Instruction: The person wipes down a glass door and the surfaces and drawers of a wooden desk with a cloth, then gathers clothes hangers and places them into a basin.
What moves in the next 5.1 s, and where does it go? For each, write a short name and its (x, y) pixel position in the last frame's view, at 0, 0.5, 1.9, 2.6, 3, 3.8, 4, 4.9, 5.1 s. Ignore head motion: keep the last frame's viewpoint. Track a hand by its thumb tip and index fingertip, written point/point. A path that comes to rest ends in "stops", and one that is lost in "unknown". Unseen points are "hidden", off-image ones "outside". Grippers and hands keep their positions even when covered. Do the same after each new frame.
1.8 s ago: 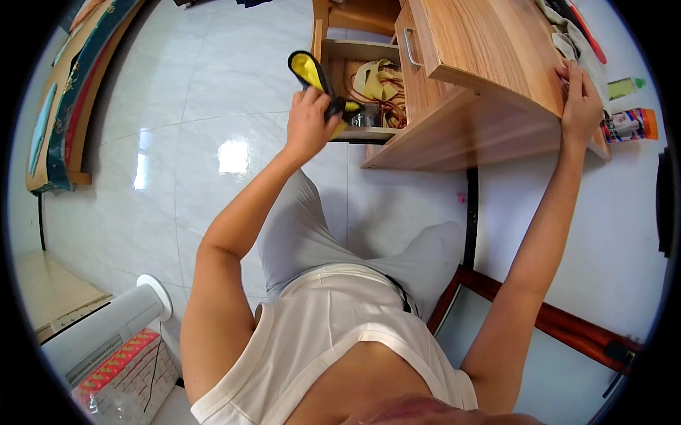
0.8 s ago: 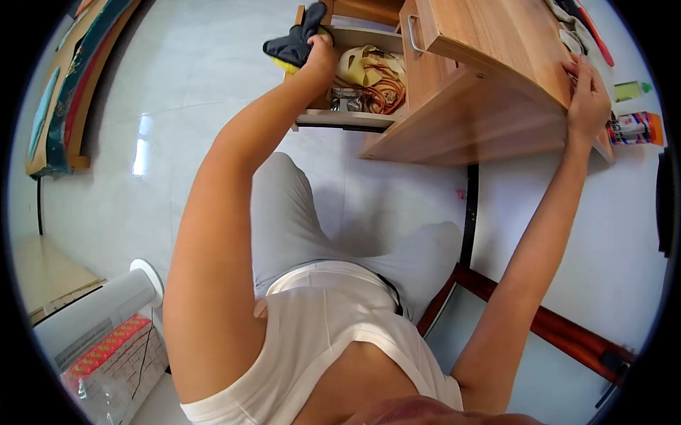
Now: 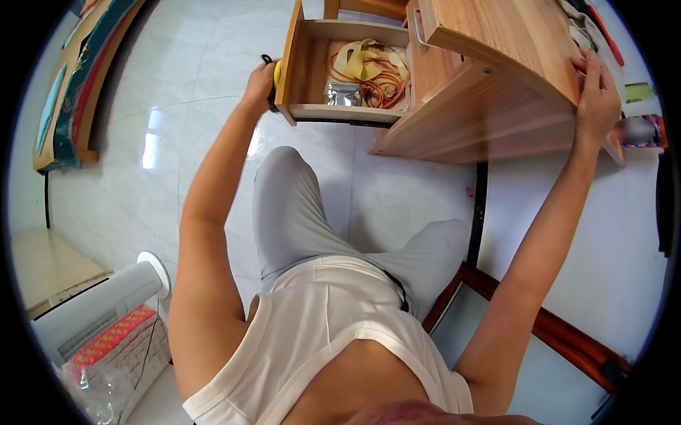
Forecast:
yellow and gray cloth: (275, 81) (393, 96) (349, 112) (311, 46) (300, 90) (305, 74) (297, 94) (294, 108) (331, 91)
wooden drawer with cords: (346, 70) (397, 68) (390, 70) stops
wooden drawer with small hardware: hidden (378, 75) (373, 96) (350, 97) (348, 94) stops
left hand: (274, 61)/(278, 60) (396, 94)/(394, 88) (357, 93)/(354, 99) (320, 52)/(311, 48) (318, 102)/(312, 92) (327, 94)/(325, 83) (325, 117)/(322, 109) (293, 89)/(287, 96) (337, 88)/(328, 86)
right hand: (590, 55)/(583, 49) (591, 56)/(582, 50) (600, 59)/(589, 53) (602, 61)/(592, 57) (599, 56)/(589, 50) (599, 58)/(588, 51) (601, 59)/(591, 50) (602, 52)/(587, 47) (607, 51)/(586, 57)

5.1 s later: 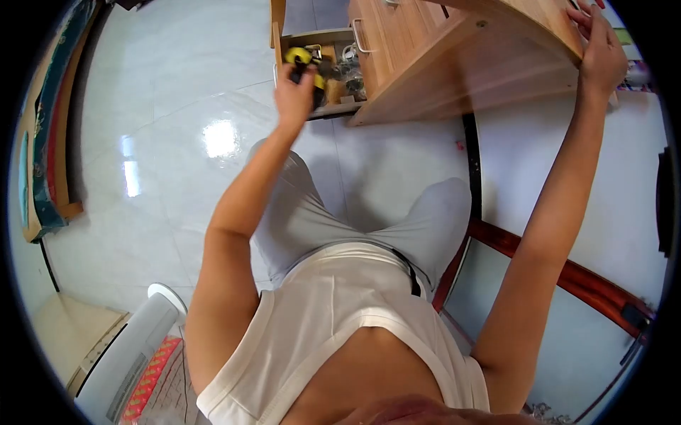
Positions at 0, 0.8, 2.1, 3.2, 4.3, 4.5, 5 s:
yellow and gray cloth: (305, 72) (289, 86) (387, 25) outside (347, 53) (412, 79) outside
wooden drawer with small hardware: (321, 73) (321, 73) (352, 64) stops
wooden drawer with lock: (404, 11) (404, 11) outside outside outside outside outside
left hand: (312, 68)/(301, 67) (282, 69)/(291, 73) outside outside (337, 39)/(337, 29) (406, 62)/(402, 54) outside

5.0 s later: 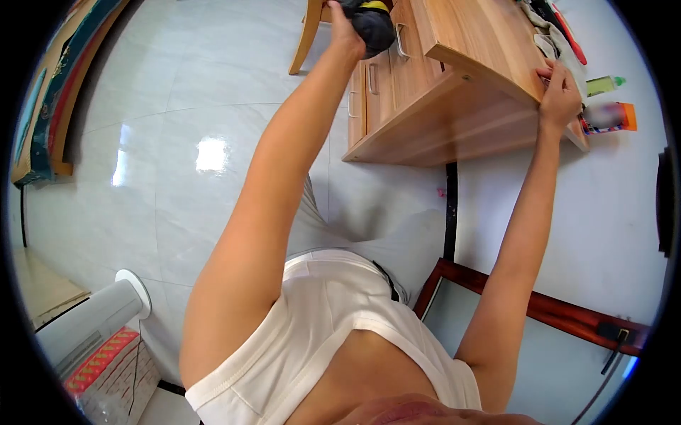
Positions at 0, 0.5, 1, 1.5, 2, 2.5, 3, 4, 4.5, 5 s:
yellow and gray cloth: (370, 23) (385, 100) (354, 127) (395, 88) (383, 105) (405, 4) (396, 53) (395, 71) outside (499, 60)
left hand: outside (377, 86)/(384, 86) (347, 118)/(346, 120) (389, 69)/(399, 70) (374, 103)/(381, 103) outside (435, 45)/(430, 22) (396, 20)/(429, 17) unknown
right hand: (557, 63)/(548, 59) (561, 65)/(551, 61) (560, 65)/(547, 60) (559, 66)/(548, 60) (561, 65)/(550, 61) (559, 66)/(547, 63) (563, 71)/(550, 67) (560, 67)/(551, 67) (559, 66)/(550, 71) (504, 47)/(517, 15)

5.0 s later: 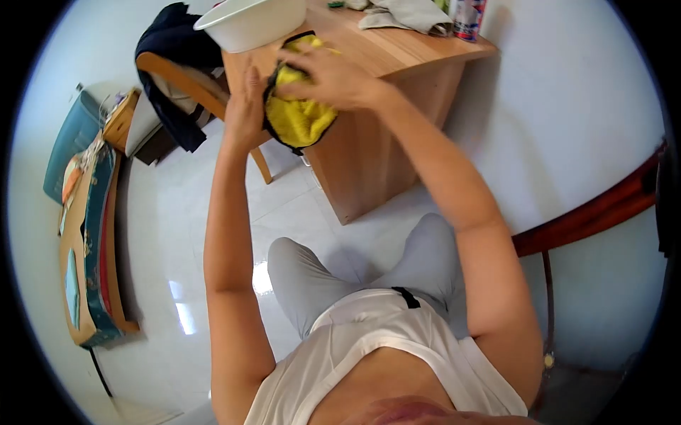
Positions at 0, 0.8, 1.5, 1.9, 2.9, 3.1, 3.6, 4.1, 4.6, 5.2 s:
yellow and gray cloth: (300, 98) (439, 94) (392, 105) (425, 150) (440, 53) (334, 82) (270, 101) (335, 78) (345, 31) (258, 91)
left hand: (253, 69)/(249, 58) (269, 81)/(264, 71) (276, 85)/(269, 81) (276, 85)/(271, 83) (271, 77)/(268, 74) (231, 70)/(248, 67) (198, 87)/(216, 71) (274, 92)/(270, 69) (280, 107)/(278, 73) (205, 167)/(186, 141)
right hand: (284, 93)/(288, 52) (432, 91)/(454, 75) (364, 127)/(381, 98) (431, 143)/(445, 137) (424, 69)/(440, 40) (332, 114)/(318, 76) (264, 85)/(267, 58) (334, 75)/(327, 47) (345, 22)/(350, 9) (242, 138)/(235, 103)

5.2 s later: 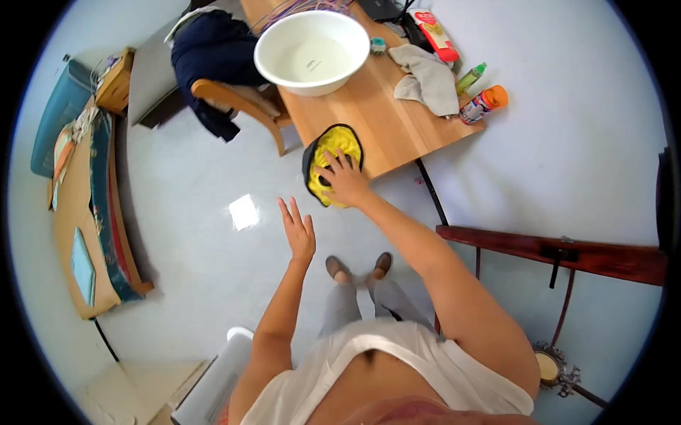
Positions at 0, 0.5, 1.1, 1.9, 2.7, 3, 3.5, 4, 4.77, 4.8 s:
yellow and gray cloth: (333, 163) (324, 163) (323, 146) (355, 160) (298, 108) (287, 84) (282, 53) (282, 53) (244, 148) (239, 152)
white plastic basin: (312, 52) (312, 52) (312, 51) (355, 81) (376, 92) stops
left hand: (309, 213)/(292, 196) (250, 289)/(242, 284) (276, 80)/(274, 88) (340, 113)/(331, 109) (210, 195)/(207, 193) (189, 252)/(190, 253) (178, 180)/(182, 182) (170, 152)/(174, 153) (136, 174)/(142, 175) (135, 173)/(141, 174)
right hand: (325, 194)/(317, 168) (313, 181)/(311, 157) (328, 175)/(314, 150) (338, 193)/(335, 167) (289, 117)/(282, 102) (277, 93)/(272, 77) (268, 67)/(267, 49) (276, 61)/(275, 45) (240, 139)/(249, 125) (237, 142)/(244, 128)

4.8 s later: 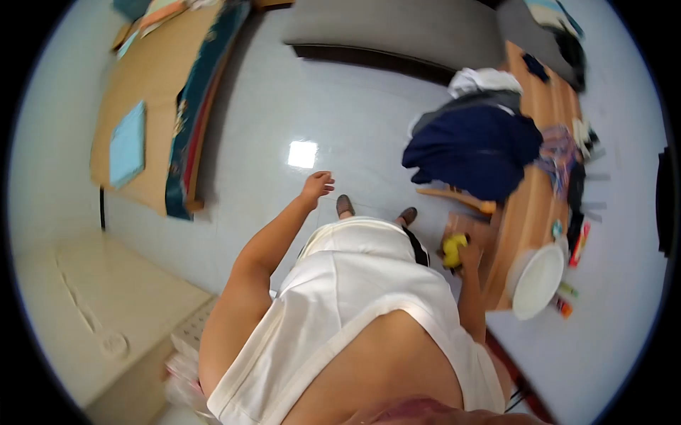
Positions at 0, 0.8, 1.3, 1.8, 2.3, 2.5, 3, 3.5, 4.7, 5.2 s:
yellow and gray cloth: (454, 251) (392, 70) (406, 32) (420, 8) (438, 7) (469, 14) (527, 54) (551, 75) (520, 73) (517, 76)
dark navy socks: (535, 67) (535, 67) (535, 67) (535, 67) (539, 65) (534, 77) (546, 110) stops
left hand: (329, 173)/(330, 173) (377, 67)/(386, 71) (404, 22)/(412, 27) outside/(422, 6) (438, 0)/(438, 6) (471, 10)/(468, 11) (523, 57)/(532, 59) (554, 81)/(560, 82) (526, 72)/(522, 77) (521, 76)/(518, 80)
right hand: (460, 245)/(468, 233) (407, 64)/(396, 50) (450, 33)/(450, 24) (502, 45)/(510, 51) (531, 46)/(540, 49) (530, 65)/(537, 66) (533, 82)/(540, 84) (532, 77)/(540, 82) stops

